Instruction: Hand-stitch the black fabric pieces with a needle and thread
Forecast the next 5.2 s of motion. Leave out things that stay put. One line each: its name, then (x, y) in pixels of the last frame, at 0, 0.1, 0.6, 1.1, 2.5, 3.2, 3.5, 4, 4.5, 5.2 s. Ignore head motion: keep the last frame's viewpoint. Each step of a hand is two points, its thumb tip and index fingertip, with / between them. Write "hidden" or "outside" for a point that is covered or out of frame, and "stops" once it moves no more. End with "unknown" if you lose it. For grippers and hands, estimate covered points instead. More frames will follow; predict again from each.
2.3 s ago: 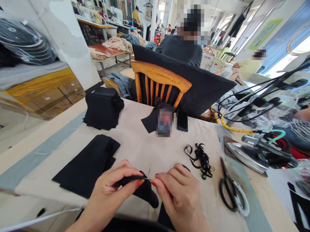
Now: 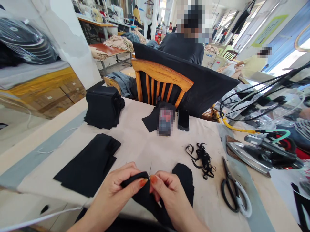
black fabric piece: (144, 191) (141, 190) (139, 191) (137, 192) (140, 186) (140, 189) (140, 190) (141, 198) (141, 194) (140, 181)
needle-like metal awl: (151, 180) (151, 176) (149, 179) (148, 180) (160, 175) (149, 180) (148, 181) (147, 185) (148, 184) (161, 181)
left hand: (145, 179)/(147, 189) (144, 177)/(147, 182) (140, 179)/(145, 181) (140, 179)/(146, 184) (143, 176)/(145, 175) (140, 182)/(144, 184) (140, 182)/(144, 184) (141, 182)/(144, 194) (142, 179)/(145, 191) (128, 173)/(132, 178)
right hand: (151, 174)/(152, 194) (153, 175)/(154, 191) (157, 176)/(157, 190) (154, 178)/(160, 188) (146, 180)/(152, 189) (156, 177)/(153, 187) (154, 178)/(155, 187) (148, 180)/(148, 206) (151, 176)/(152, 197) (145, 193)/(154, 185)

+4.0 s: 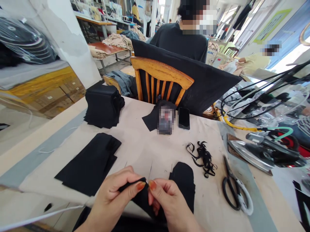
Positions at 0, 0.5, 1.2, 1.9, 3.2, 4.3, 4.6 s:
black fabric piece: (142, 197) (142, 193) (141, 180) (142, 182) (142, 192) (148, 183) (149, 183)
needle-like metal awl: (148, 184) (149, 183) (162, 180) (167, 174) (160, 180) (157, 168) (159, 165)
left hand: (141, 181)/(145, 193) (143, 178)/(146, 189) (128, 172)/(132, 177) (132, 182)/(132, 180) (139, 185)/(143, 179) (148, 187)/(155, 175) (148, 188)/(156, 174)
right hand: (149, 178)/(149, 205) (151, 174)/(153, 195) (146, 192)/(155, 184) (149, 185)/(154, 182) (150, 178)/(148, 182) (159, 171)/(159, 174) (161, 168)/(158, 168)

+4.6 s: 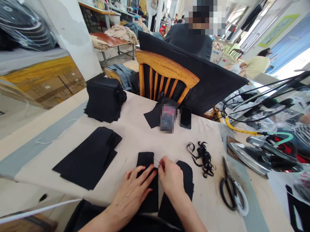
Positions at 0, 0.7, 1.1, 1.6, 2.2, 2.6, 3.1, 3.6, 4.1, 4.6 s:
black fabric piece: (148, 180) (141, 184) (142, 185) (146, 181) (143, 184) (140, 184) (140, 185) (141, 185) (142, 185) (89, 176)
needle-like metal awl: (159, 163) (148, 163) (144, 165) (144, 165) (144, 166) (143, 166) (142, 170) (139, 178) (155, 166) (119, 179)
left hand: (147, 185)/(156, 172) (130, 181)/(136, 177) (135, 183)/(134, 189) (135, 177)/(139, 172) (132, 172)/(139, 166) (130, 170)/(135, 168) (129, 169)/(133, 169) (127, 175)/(136, 169) (136, 166)/(136, 167) (67, 173)/(72, 170)
right hand: (161, 166)/(158, 166) (147, 170)/(145, 167) (144, 173)/(144, 171) (147, 170)/(143, 171) (147, 170)/(144, 171) (145, 170)/(143, 169) (145, 173)/(138, 166) (147, 175)/(135, 168) (159, 170)/(158, 174) (111, 178)/(109, 178)

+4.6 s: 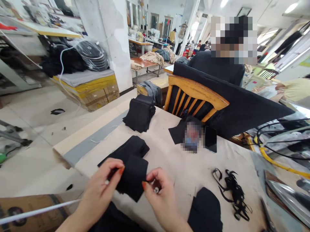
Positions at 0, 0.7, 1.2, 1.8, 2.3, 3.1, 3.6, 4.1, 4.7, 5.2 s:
black fabric piece: (132, 178) (128, 162) (132, 162) stops
black fabric piece: (205, 213) (205, 213) (205, 213) (203, 225) (192, 192) (181, 179) (183, 184) (189, 187) (180, 201) (182, 193)
needle-like metal awl: (155, 188) (137, 154) (179, 203) (208, 208) (204, 202) (195, 190) (200, 196) (208, 176) (197, 180) (206, 181)
left hand: (120, 170)/(123, 169) (127, 150)/(135, 144) (144, 156)/(146, 141) (198, 200)/(205, 190) (187, 190)/(195, 188) (181, 177)/(183, 170) (186, 181)/(188, 181) (190, 183)/(190, 178) (183, 196)/(181, 198) (187, 190)/(183, 183)
right hand: (148, 185)/(148, 184) (137, 156)/(138, 155) (175, 199)/(170, 204) (214, 212)/(206, 206) (208, 205)/(203, 198) (195, 187)/(192, 177) (198, 187)/(194, 185) (202, 175)/(196, 187) (191, 174)/(194, 192) (199, 176)/(196, 191)

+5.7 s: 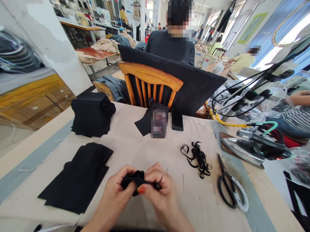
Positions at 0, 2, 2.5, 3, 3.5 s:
black fabric piece: (135, 182) (139, 204) (139, 197) (139, 196) (141, 186)
needle-like metal awl: (155, 185) hidden (167, 172) (163, 168) (166, 170)
right hand: (141, 189)/(146, 192) (141, 173)/(145, 182) (150, 171)/(151, 174) (143, 178)/(146, 171) (148, 171)/(148, 174)

